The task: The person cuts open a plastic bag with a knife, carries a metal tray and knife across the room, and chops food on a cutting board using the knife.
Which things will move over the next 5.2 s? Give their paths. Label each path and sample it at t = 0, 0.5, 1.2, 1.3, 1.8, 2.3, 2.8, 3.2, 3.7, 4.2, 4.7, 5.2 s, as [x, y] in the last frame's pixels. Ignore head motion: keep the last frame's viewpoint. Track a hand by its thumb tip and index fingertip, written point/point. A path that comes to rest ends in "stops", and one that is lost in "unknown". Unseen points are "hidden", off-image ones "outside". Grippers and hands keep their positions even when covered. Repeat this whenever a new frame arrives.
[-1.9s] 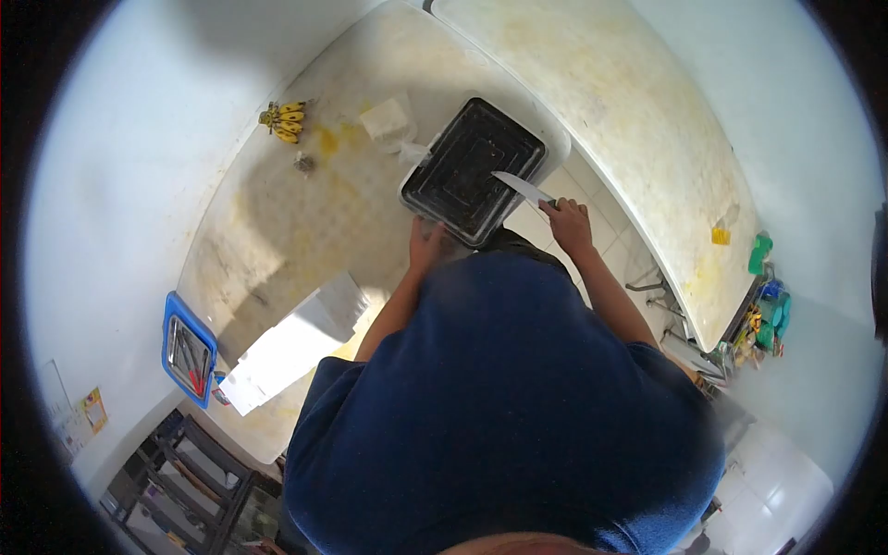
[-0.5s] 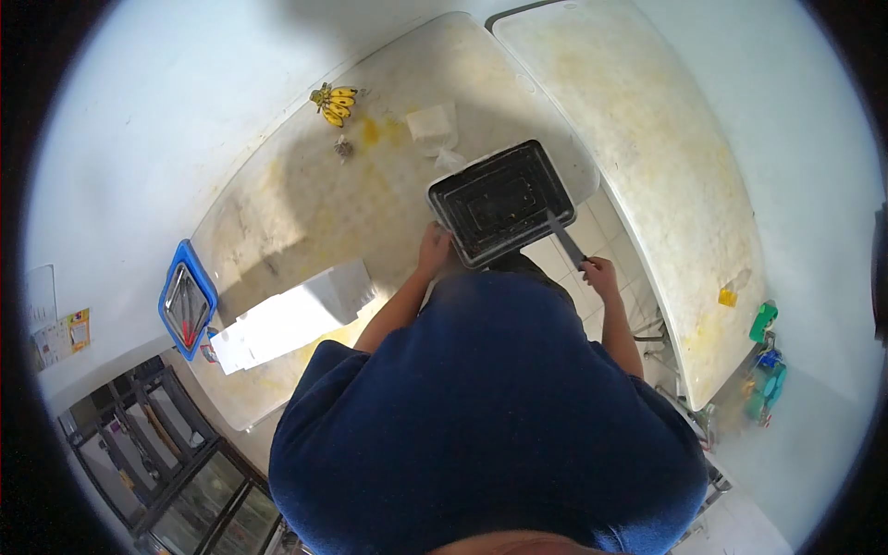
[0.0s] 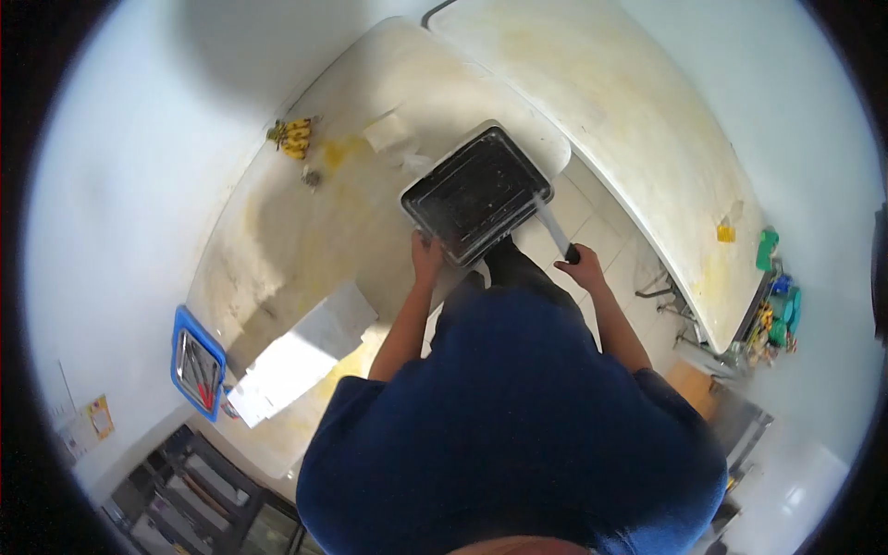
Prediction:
black-handled kitchen knife: [558, 233] [546, 222] [623, 275] [636, 286] [670, 329] [703, 324] [710, 325] [671, 318] [583, 288] [515, 326] [498, 351] [489, 344]
dark metal tray: [476, 191] [503, 192] [617, 247] [629, 257] [688, 290] [710, 299] [725, 287] stops
left hand: [435, 233]/[424, 228] [464, 233]/[453, 224] [576, 269]/[572, 256] [591, 277]/[588, 260] [643, 300]/[631, 275] [534, 300]/[522, 289] [529, 291]/[513, 275] [516, 297]/[499, 284] [530, 312]/[524, 294] [470, 309]/[492, 290] [470, 322]/[493, 306] [469, 313]/[485, 295]
right hand: [556, 265]/[569, 258] [544, 249]/[555, 250] [611, 294]/[610, 302] [622, 303]/[619, 311] [674, 318]/[673, 321] [700, 317]/[698, 321] [708, 316]/[702, 318] [663, 301]/[663, 306] [574, 308]/[577, 305] [513, 358]/[513, 349] [495, 377]/[496, 367] [485, 371]/[489, 360]

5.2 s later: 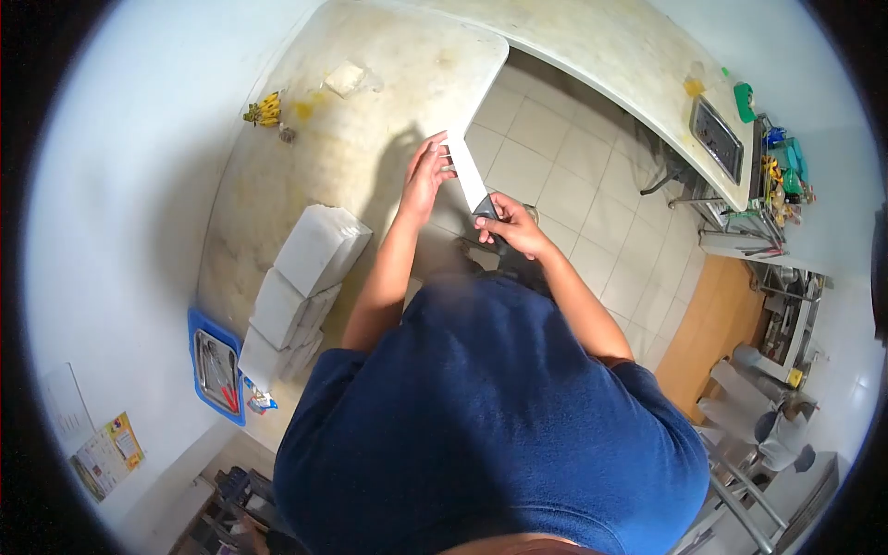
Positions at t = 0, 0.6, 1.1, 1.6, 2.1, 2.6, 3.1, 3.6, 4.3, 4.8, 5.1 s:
black-handled kitchen knife: [473, 190] [482, 149] [478, 89] [476, 72] [476, 43] [475, 64] [478, 73] [476, 78] stops
left hand: [434, 145]/[448, 134] [430, 109]/[440, 105] [431, 54]/[437, 57] [396, 28]/[426, 24] [401, 52]/[406, 56] [446, 105]/[428, 83] [447, 132]/[426, 105] [447, 133]/[424, 104] [453, 147]/[425, 106] stops
right hand: [479, 221]/[480, 210] [496, 171]/[490, 169] [499, 105]/[493, 104] [505, 80]/[497, 79] [503, 55]/[496, 48] [495, 81]/[493, 69] [502, 92]/[500, 82] [498, 93]/[495, 82] [500, 100]/[499, 91] [496, 100]/[501, 92] [492, 89]/[504, 93]

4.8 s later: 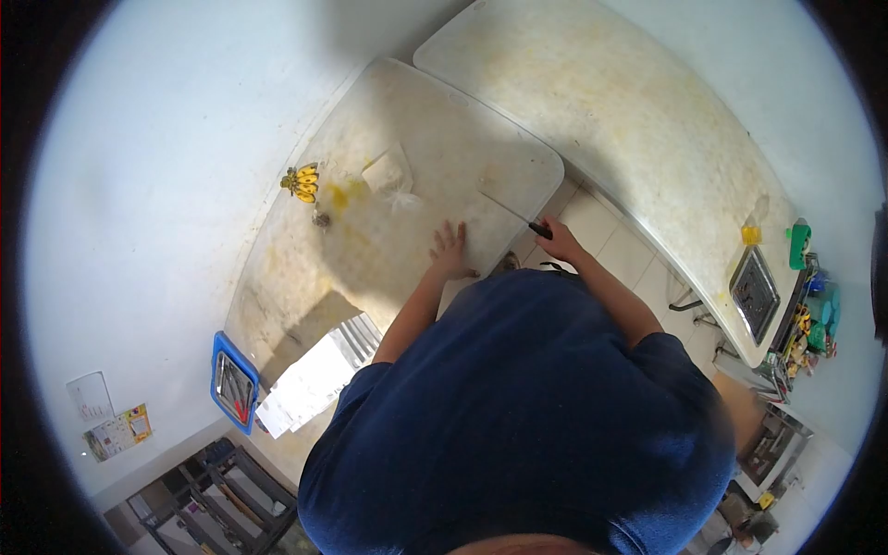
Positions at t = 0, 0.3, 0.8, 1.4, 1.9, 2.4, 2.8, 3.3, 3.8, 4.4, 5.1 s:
black-handled kitchen knife: [518, 216] [518, 217] [530, 209] [534, 205] [528, 213] [564, 232] [498, 292] [470, 353] [470, 420] [441, 451] [386, 512]
right hand: [534, 239]/[542, 228] [530, 235]/[544, 235] [540, 222]/[553, 231] [539, 221]/[554, 231] [532, 233]/[547, 237] [553, 264]/[558, 266] [504, 328]/[507, 320] [481, 386]/[477, 368] [491, 438]/[486, 434] [465, 465]/[457, 452] [401, 514]/[399, 507]

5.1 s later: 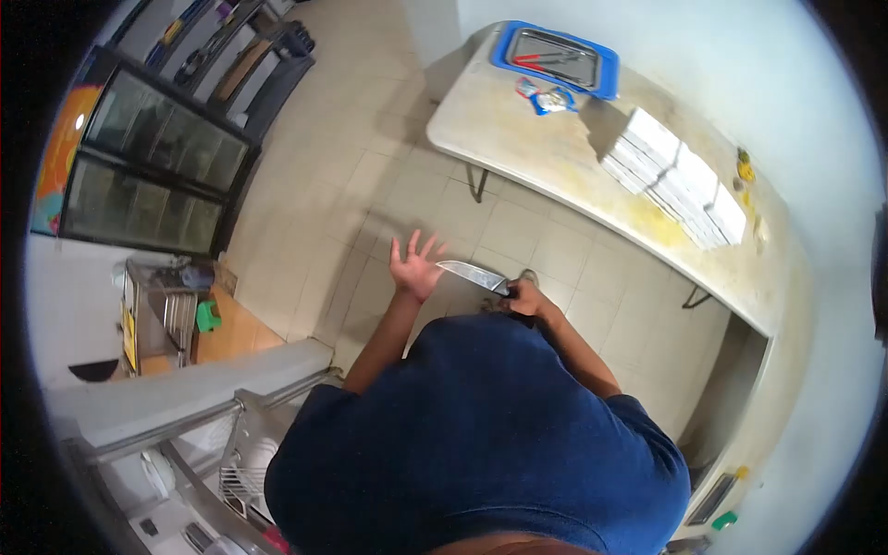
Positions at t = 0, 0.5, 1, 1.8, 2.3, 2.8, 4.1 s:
black-handled kitchen knife: [481, 277] [400, 225] [340, 197] [534, 114] [569, 91] [607, 89] [531, 153]
blue tray with steel pan and red tongs: [555, 60] [555, 60] [555, 60] [555, 60] [555, 60] [561, 61] [488, 107]
left hand: [392, 239]/[424, 229] [384, 223]/[394, 227] [325, 198]/[335, 202] [464, 106]/[471, 113] [502, 85]/[503, 92] [507, 59]/[512, 67] [411, 120]/[419, 117]
right hand: [500, 303]/[506, 296] [421, 236]/[426, 230] [360, 196]/[367, 187] [522, 132]/[526, 140] [564, 105]/[571, 114] [592, 100]/[609, 104] [526, 169]/[538, 170]

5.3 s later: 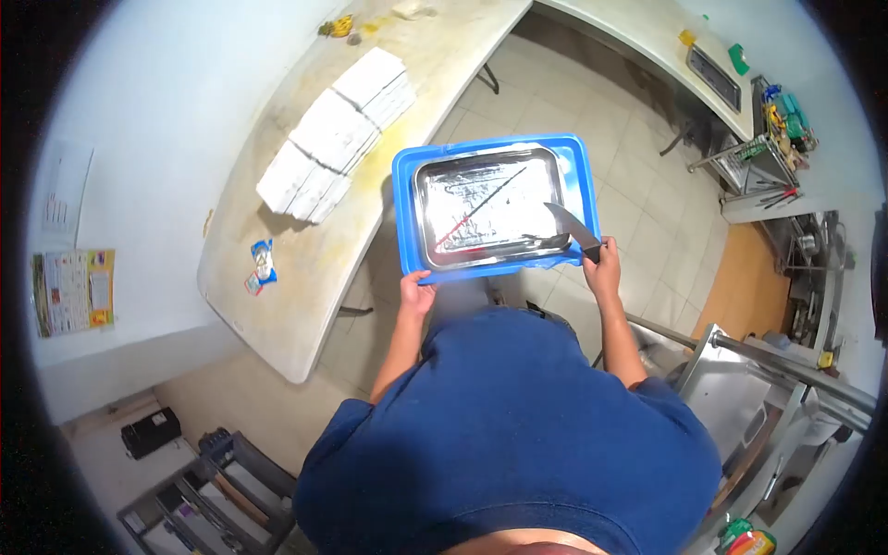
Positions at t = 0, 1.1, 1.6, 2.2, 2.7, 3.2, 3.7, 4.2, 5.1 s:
black-handled kitchen knife: [579, 232] [686, 123] [727, 115] [743, 116] [749, 117] [733, 92] [697, 57] [615, 72] [474, 180]
blue tray with steel pan and red tongs: [494, 208] [636, 74] [690, 71] [701, 77] [708, 85] [716, 79] [715, 78] [715, 78] hidden
left hand: [425, 272]/[429, 261] [577, 72]/[569, 77] [652, 58]/[646, 59] [658, 68]/[650, 69] [679, 85]/[672, 86] [694, 74]/[681, 73] [652, 68]/[634, 70] [590, 116]/[582, 121] [467, 233]/[450, 198]
right hand: [587, 258]/[592, 251] [684, 138]/[690, 140] [725, 127]/[730, 128] [739, 127]/[740, 125] [749, 128]/[753, 128] [744, 108]/[746, 101] [713, 68]/[709, 58] [635, 75]/[636, 70] [485, 140]/[473, 147]

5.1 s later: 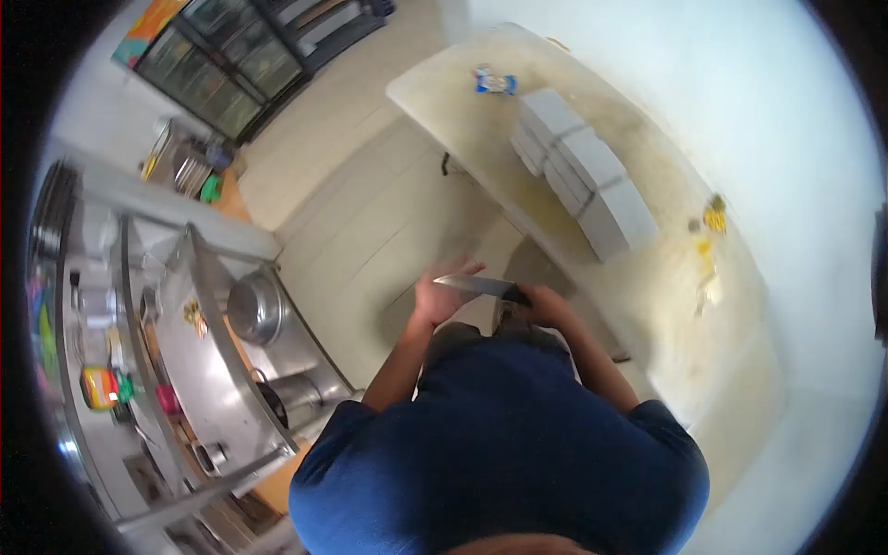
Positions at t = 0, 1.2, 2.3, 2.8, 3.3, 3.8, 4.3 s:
black-handled kitchen knife: [484, 286] [323, 177] [259, 128] [226, 131] [194, 136] [178, 160] [158, 168]
right hand: [519, 310]/[518, 297] [343, 175]/[346, 170] [270, 117]/[272, 119] [234, 121]/[237, 122] [201, 122]/[201, 125] [183, 150]/[185, 151] [159, 165]/[164, 164]

